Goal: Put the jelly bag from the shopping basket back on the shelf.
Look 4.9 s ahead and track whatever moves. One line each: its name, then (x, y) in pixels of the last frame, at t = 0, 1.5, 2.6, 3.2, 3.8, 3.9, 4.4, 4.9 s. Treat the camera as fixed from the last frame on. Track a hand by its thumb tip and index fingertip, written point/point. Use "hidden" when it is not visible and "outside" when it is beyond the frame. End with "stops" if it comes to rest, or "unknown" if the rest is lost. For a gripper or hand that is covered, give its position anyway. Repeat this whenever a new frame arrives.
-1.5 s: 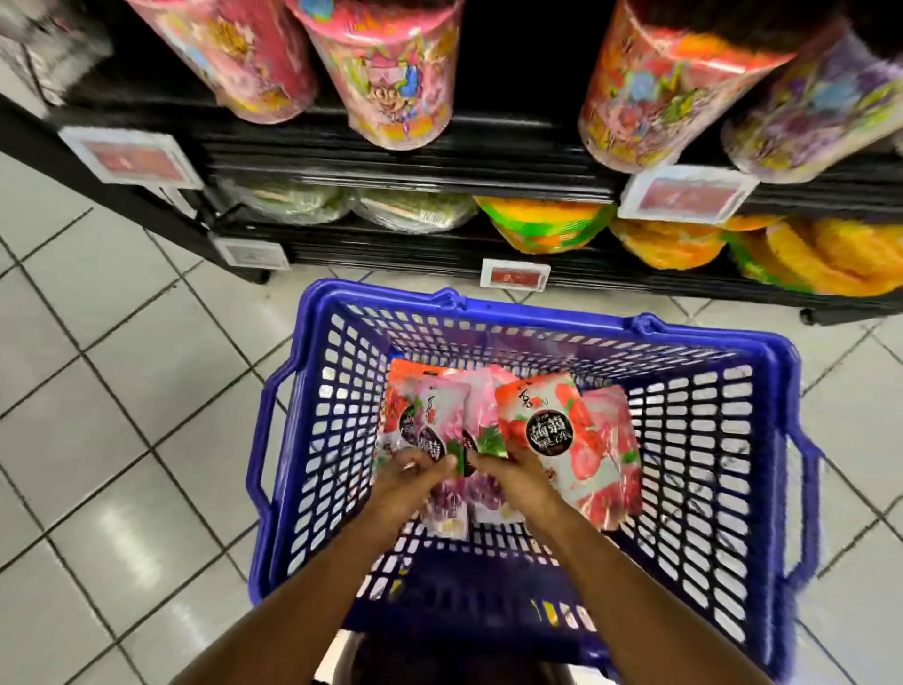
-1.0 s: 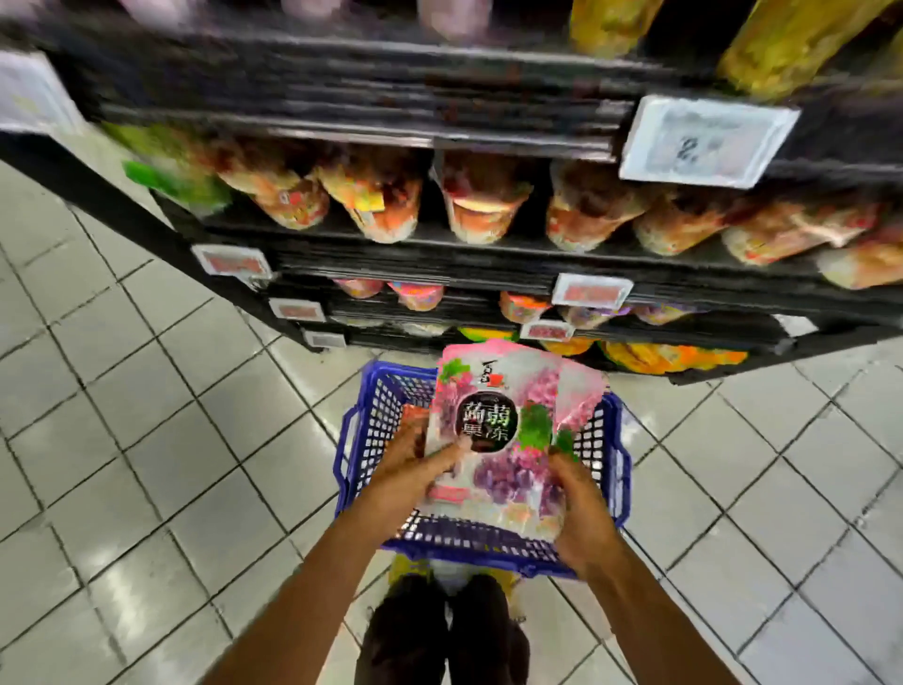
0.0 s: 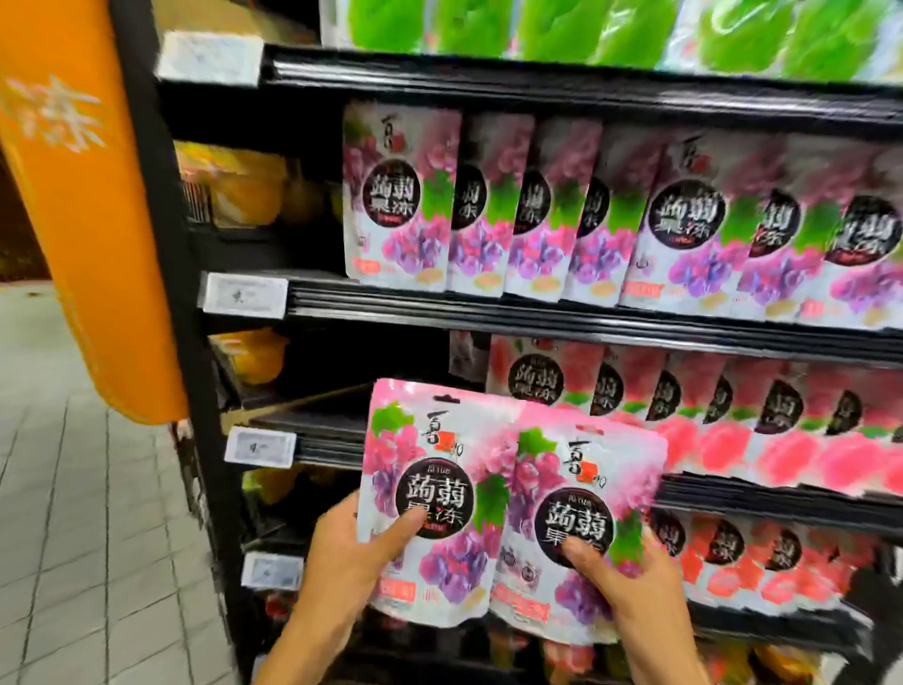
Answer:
grape jelly bag: (435, 501) (214, 284) (250, 264) (296, 185) (294, 193) (296, 191) (283, 190) (286, 189)
grape jelly bag: (576, 523) (322, 179) (313, 146) (313, 146) (313, 146) (313, 146) (350, 192) (377, 199)
left hand: (435, 525)/(416, 495) (194, 290)/(211, 280) (227, 264)/(239, 258) (271, 249)/(266, 206) (298, 281)/(286, 220) (299, 282)/(286, 221) (305, 287)/(298, 224) (316, 290)/(304, 225)
right hand: (558, 558)/(578, 519) (316, 200)/(389, 180) (343, 211)/(353, 214) (305, 197)/(329, 197) (321, 233)/(353, 214) (323, 232)/(351, 211) (380, 235)/(387, 246) (403, 234)/(407, 242)

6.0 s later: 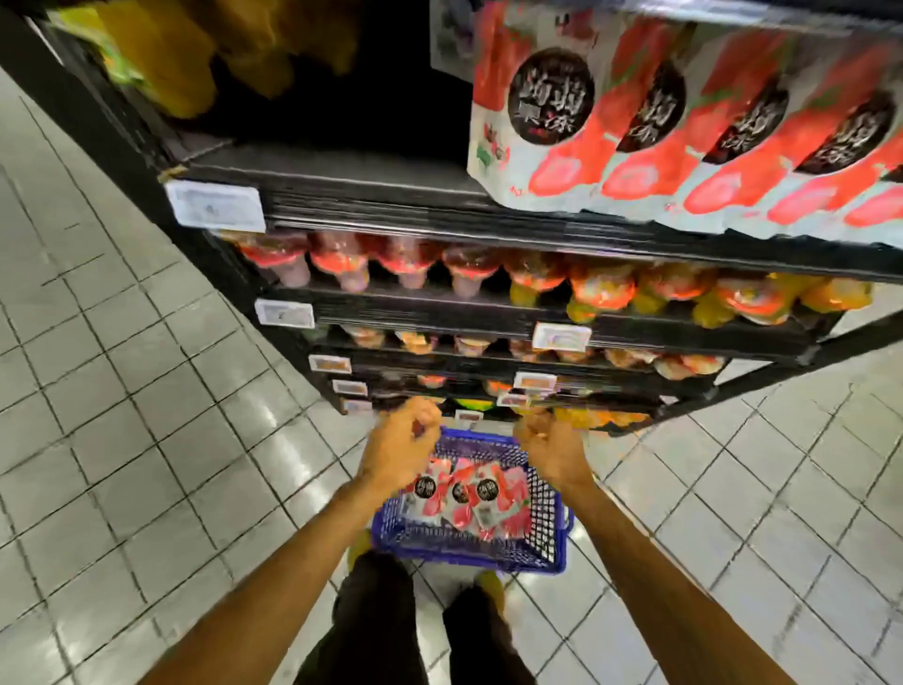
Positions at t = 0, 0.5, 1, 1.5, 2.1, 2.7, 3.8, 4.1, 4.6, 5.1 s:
strawberry jelly bag: (426, 489) (426, 489) (426, 489) (433, 493) (451, 413) (363, 265) (312, 196) (289, 196) (287, 203) (312, 196)
strawberry jelly bag: (488, 491) (488, 491) (488, 491) (482, 497) (558, 422) (553, 314) (477, 120) (479, 130) (458, 122) (455, 114)
left hand: (432, 424)/(438, 423) (440, 524)/(436, 521) (430, 504)/(414, 499) (444, 496)/(427, 494) (455, 433)/(442, 419) (362, 292)/(348, 268) (315, 217)/(297, 186) (289, 217)/(274, 196) (288, 227)/(273, 202) (312, 219)/(294, 194)
right hand: (524, 428)/(528, 447) (520, 512)/(517, 519) (490, 497)/(504, 496) (479, 504)/(487, 499) (544, 446)/(567, 447) (528, 344)/(556, 342) (444, 116)/(485, 138) (444, 185)/(473, 178) (476, 176)/(508, 136) (499, 172)/(515, 153)

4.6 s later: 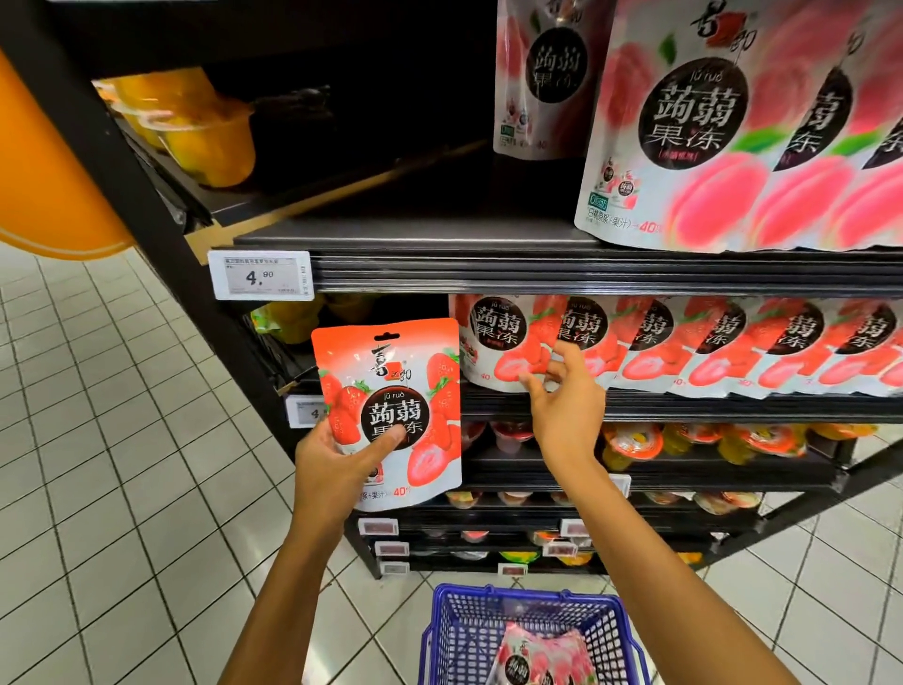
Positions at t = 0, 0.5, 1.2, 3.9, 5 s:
strawberry jelly bag: (392, 414) (413, 407) (435, 369) hidden hidden
peach jelly bag: (518, 662) (518, 662) (518, 662) (518, 662) (535, 672)
peach jelly bag: hidden hidden hidden (571, 664) (547, 679)
left hand: (398, 435)/(379, 413) (417, 428)/(395, 405) (402, 388)/(364, 363) outside outside
right hand: (524, 372)/(545, 344) (544, 372)/(555, 359) (461, 396)/(473, 369) outside (548, 684)/(544, 680)

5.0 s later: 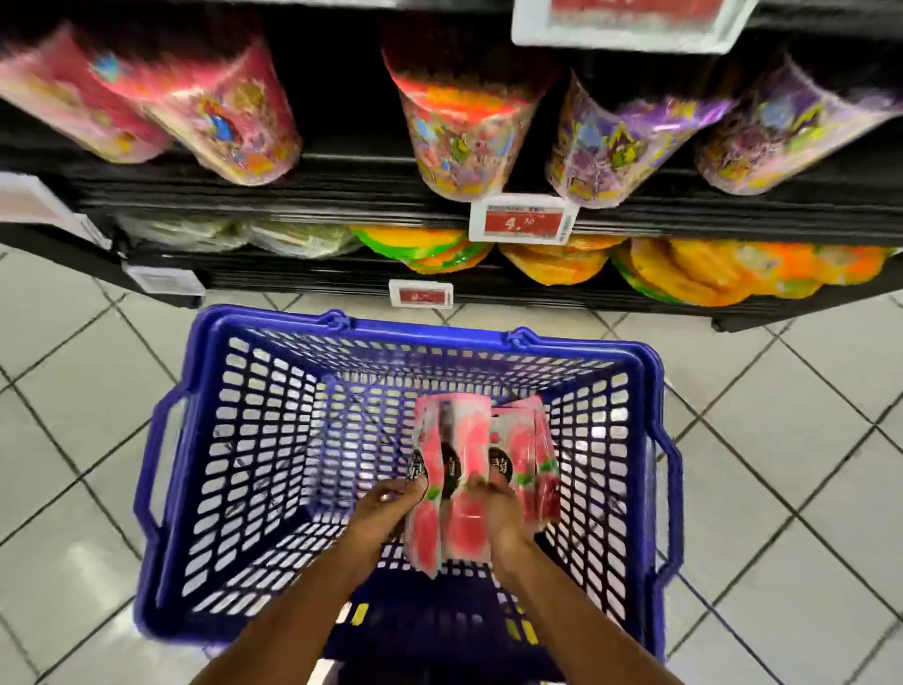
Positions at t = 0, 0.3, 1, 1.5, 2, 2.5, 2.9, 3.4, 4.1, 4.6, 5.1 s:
peach jelly bag: (426, 480) (426, 505) hidden hidden hidden hidden hidden hidden hidden hidden hidden
peach jelly bag: (466, 473) (571, 508) hidden hidden hidden hidden hidden hidden hidden hidden hidden
left hand: (430, 491)/(420, 498) (416, 546)/(387, 487) unknown
right hand: (464, 485)/(460, 475) (486, 524)/(508, 496) unknown

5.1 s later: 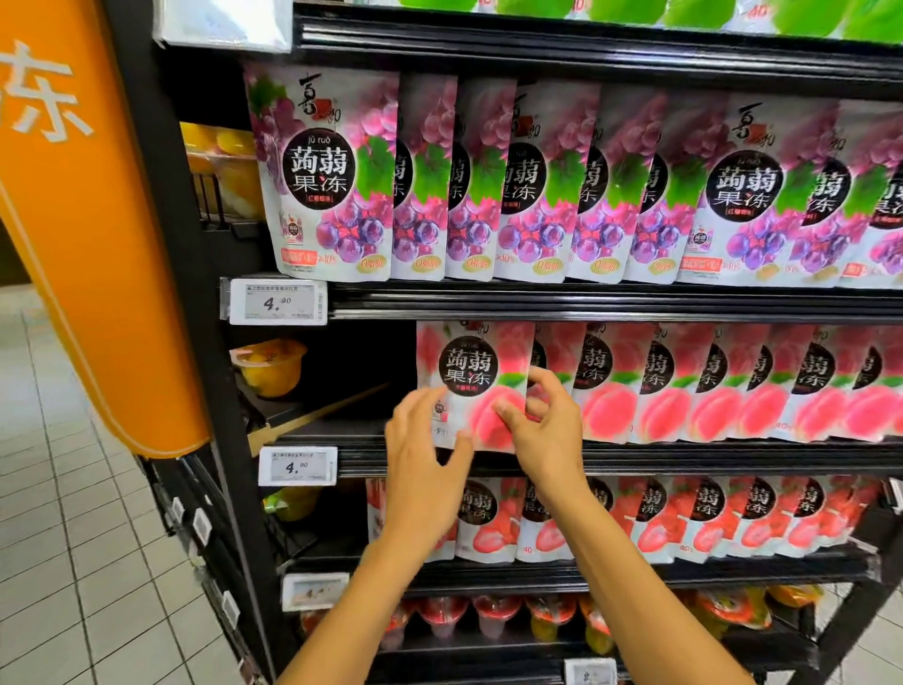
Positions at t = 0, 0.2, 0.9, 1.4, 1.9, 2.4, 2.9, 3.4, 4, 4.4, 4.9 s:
peach jelly bag: (555, 360) (555, 360) (550, 375) (578, 381) stops
left hand: (464, 430)/(449, 387) (477, 439)/(455, 389) (468, 442)/(448, 394) (466, 441)/(446, 396) (462, 447)/(448, 407) (486, 636)/(497, 622) outside outside outside outside outside
right hand: (499, 399)/(516, 370) (504, 405)/(513, 369) (542, 413)/(557, 404) (580, 418)/(582, 412) (578, 418)/(580, 416) (597, 640)/(603, 637) outside outside outside outside outside

